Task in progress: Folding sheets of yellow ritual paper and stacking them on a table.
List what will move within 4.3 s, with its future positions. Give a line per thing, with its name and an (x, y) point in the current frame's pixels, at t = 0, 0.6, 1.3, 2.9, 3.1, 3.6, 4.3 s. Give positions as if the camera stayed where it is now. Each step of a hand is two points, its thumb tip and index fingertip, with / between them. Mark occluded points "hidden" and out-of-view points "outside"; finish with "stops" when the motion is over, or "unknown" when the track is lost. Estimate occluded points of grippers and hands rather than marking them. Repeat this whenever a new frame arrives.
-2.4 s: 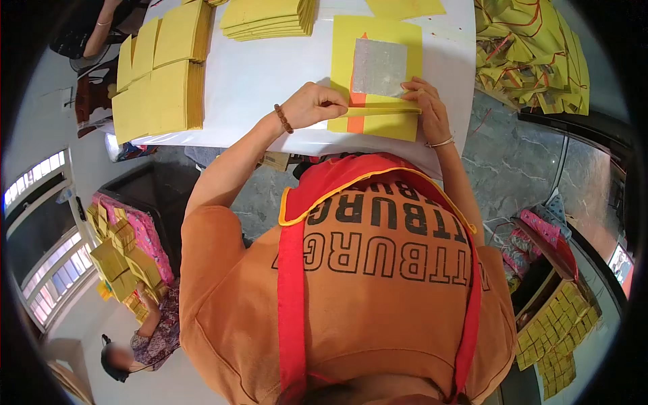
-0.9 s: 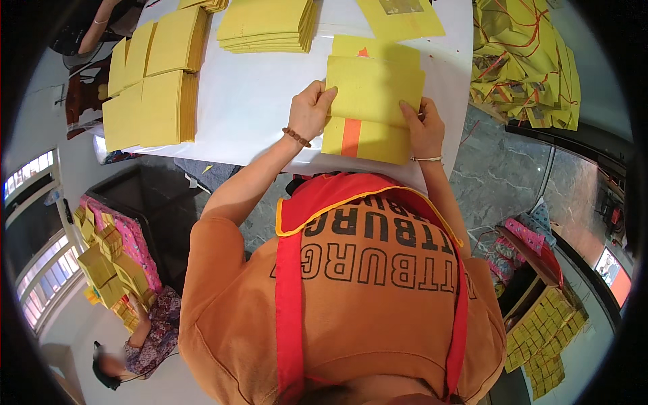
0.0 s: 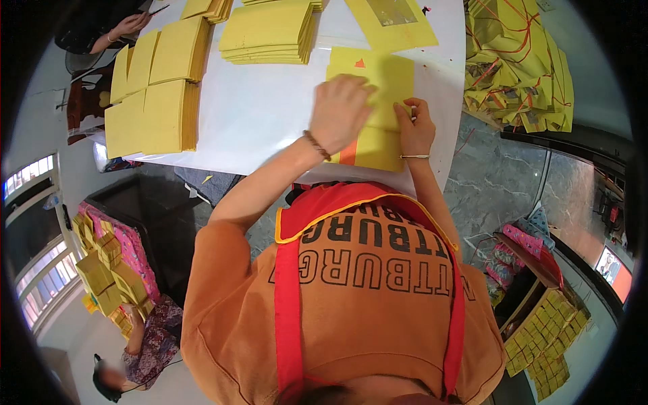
yellow ritual paper bundle: (379, 103) (375, 101) (380, 93) (276, 29) (278, 29) (280, 25) (266, 25)
left hand: (371, 108)/(365, 85) (375, 122)/(378, 92) (359, 109)/(370, 88) (264, 61)/(275, 30) (263, 63)/(275, 31) (252, 54)/(271, 17) (342, 160)/(355, 135)
right hand: (397, 106)/(406, 104) (371, 123)/(380, 93) (414, 101)/(414, 78) (295, 63)/(285, 47) (296, 62)/(287, 48) (390, 119)/(391, 101) (389, 129)/(385, 123)

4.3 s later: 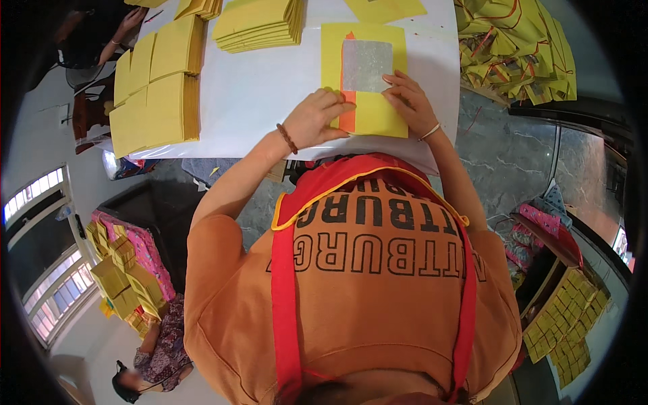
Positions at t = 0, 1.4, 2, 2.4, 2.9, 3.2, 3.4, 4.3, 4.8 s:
left hand: (344, 134)/(354, 107) (328, 99)/(335, 86) (330, 95)/(324, 103) (330, 86)/(325, 98) (329, 81)/(324, 83) (340, 82)/(331, 64) (374, 99)/(375, 70) (365, 106)/(370, 77) (361, 119)/(371, 84)
right hand: (388, 100)/(384, 95) (398, 96)/(393, 83) (396, 94)/(398, 92) (396, 85)/(407, 75) (395, 84)/(404, 79) (396, 85)/(405, 83) (395, 83)/(403, 80) (364, 104)/(373, 73) (368, 100)/(375, 69)

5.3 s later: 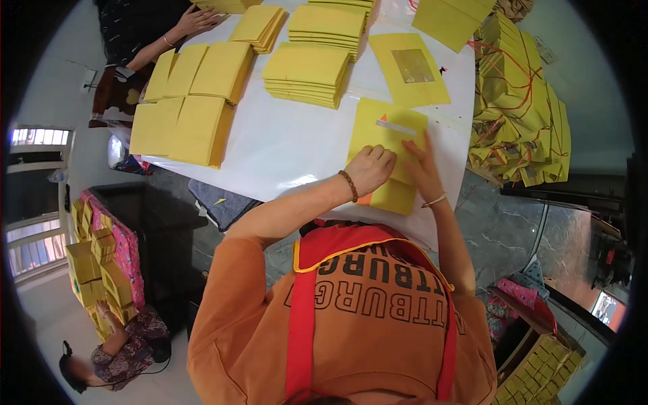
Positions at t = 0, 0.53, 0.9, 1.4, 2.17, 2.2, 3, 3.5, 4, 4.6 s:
yellow ritual paper bundle: (393, 148) (315, 67) (317, 68) (315, 73) (316, 64) (316, 64) (303, 64) stops
left hand: (381, 170)/(396, 153) (285, 74)/(304, 57) (288, 79)/(310, 63) (296, 97)/(311, 73) (287, 88)/(310, 58) (286, 88)/(309, 58) (350, 202)/(363, 183) (357, 190)/(354, 185) (354, 184)/(350, 182) (351, 178)/(349, 179)
right hand: (402, 167)/(405, 139) (420, 152)/(420, 136) (366, 126)/(363, 113) (331, 103)/(326, 89) (414, 162)/(413, 145) (416, 165)/(416, 149) (408, 171)/(405, 168) (411, 173)/(405, 173) (411, 172)/(405, 173) (420, 170)/(407, 172)

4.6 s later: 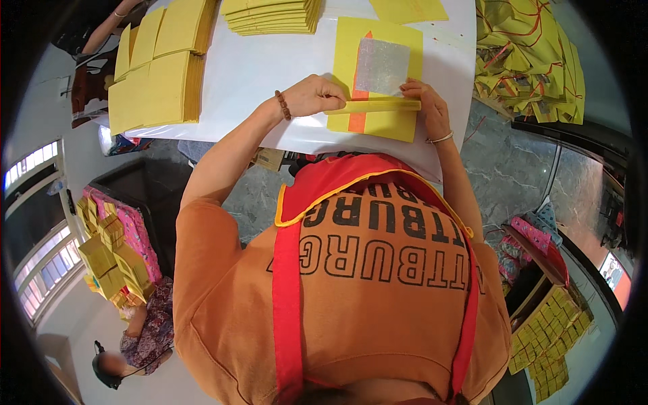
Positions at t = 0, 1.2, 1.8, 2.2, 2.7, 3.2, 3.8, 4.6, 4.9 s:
yellow ritual paper bundle: (378, 75) (381, 84) (379, 73) (378, 72) (380, 68) (381, 72) (371, 72) (378, 61) outside
left hand: (340, 104)/(339, 106) (339, 100)/(339, 94) (340, 79)/(335, 84) (344, 74)/(335, 85) (348, 71)/(337, 58) (384, 99)/(383, 71) (368, 88)/(374, 60) (370, 70)/(381, 53) outside
right hand: (420, 91)/(406, 94) (407, 109)/(407, 105) (410, 89)/(423, 79) (411, 86)/(421, 82) (410, 85)/(421, 81) (387, 89)/(397, 65) (373, 97)/(381, 67) (437, 53)/(443, 30) (410, 52)/(401, 38)

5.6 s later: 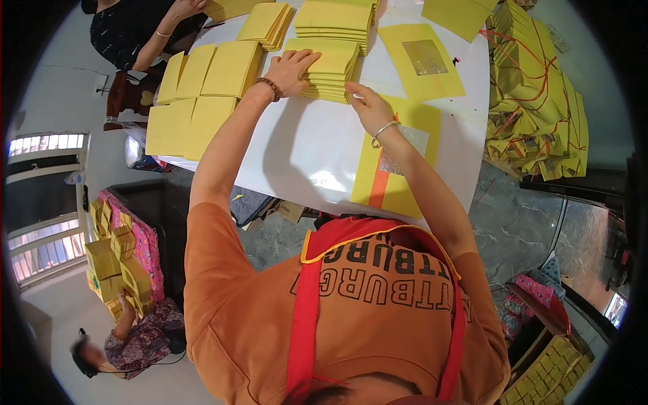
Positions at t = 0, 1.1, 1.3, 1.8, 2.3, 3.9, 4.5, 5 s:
left hand: (297, 80)/(318, 54) (314, 81)/(317, 56) (316, 81)/(319, 58) (313, 82)/(316, 58) (314, 86)/(316, 58) (311, 82)/(313, 57) (311, 83)/(312, 58) (316, 76)/(316, 58)
right hand: (350, 99)/(346, 85) (342, 98)/(340, 80) (347, 104)/(346, 93) (336, 105)/(338, 88) (331, 122)/(343, 102) (295, 121)/(331, 92) (303, 119)/(336, 93) (331, 107)/(349, 74)

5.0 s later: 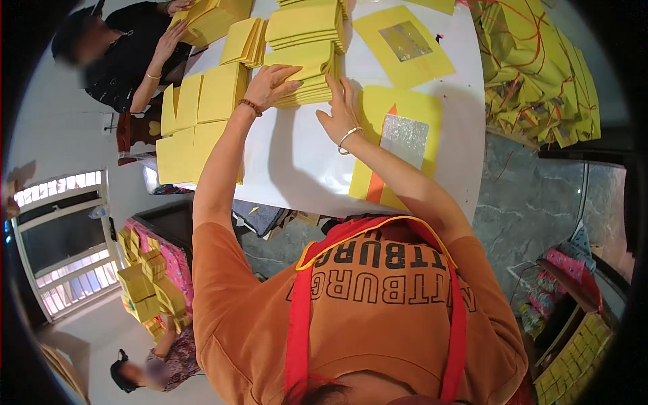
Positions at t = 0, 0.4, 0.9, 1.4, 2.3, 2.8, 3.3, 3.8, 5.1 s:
yellow ritual paper bundle: (302, 61) (283, 64) (303, 130) (308, 123) (302, 109) (299, 110) stops
pile of folded yellow paper: (307, 83) (307, 83) (303, 74) (303, 74) (302, 59) (297, 63) stops
left hand: (298, 85)/(296, 67) (272, 86)/(278, 63) (301, 151)/(306, 130) (305, 144)/(318, 114) (300, 128)/(317, 103) (294, 127)/(311, 100) (361, 144)/(353, 123) (352, 143)/(348, 125) (376, 202)/(385, 183)
right hand: (320, 112)/(330, 76) (321, 113)/(332, 76) (339, 70)/(355, 55) (311, 79)/(333, 59) (326, 54)/(360, 45) (452, 113)/(459, 100) (435, 130)/(440, 115) (449, 138)/(443, 134) (419, 174)/(416, 163)

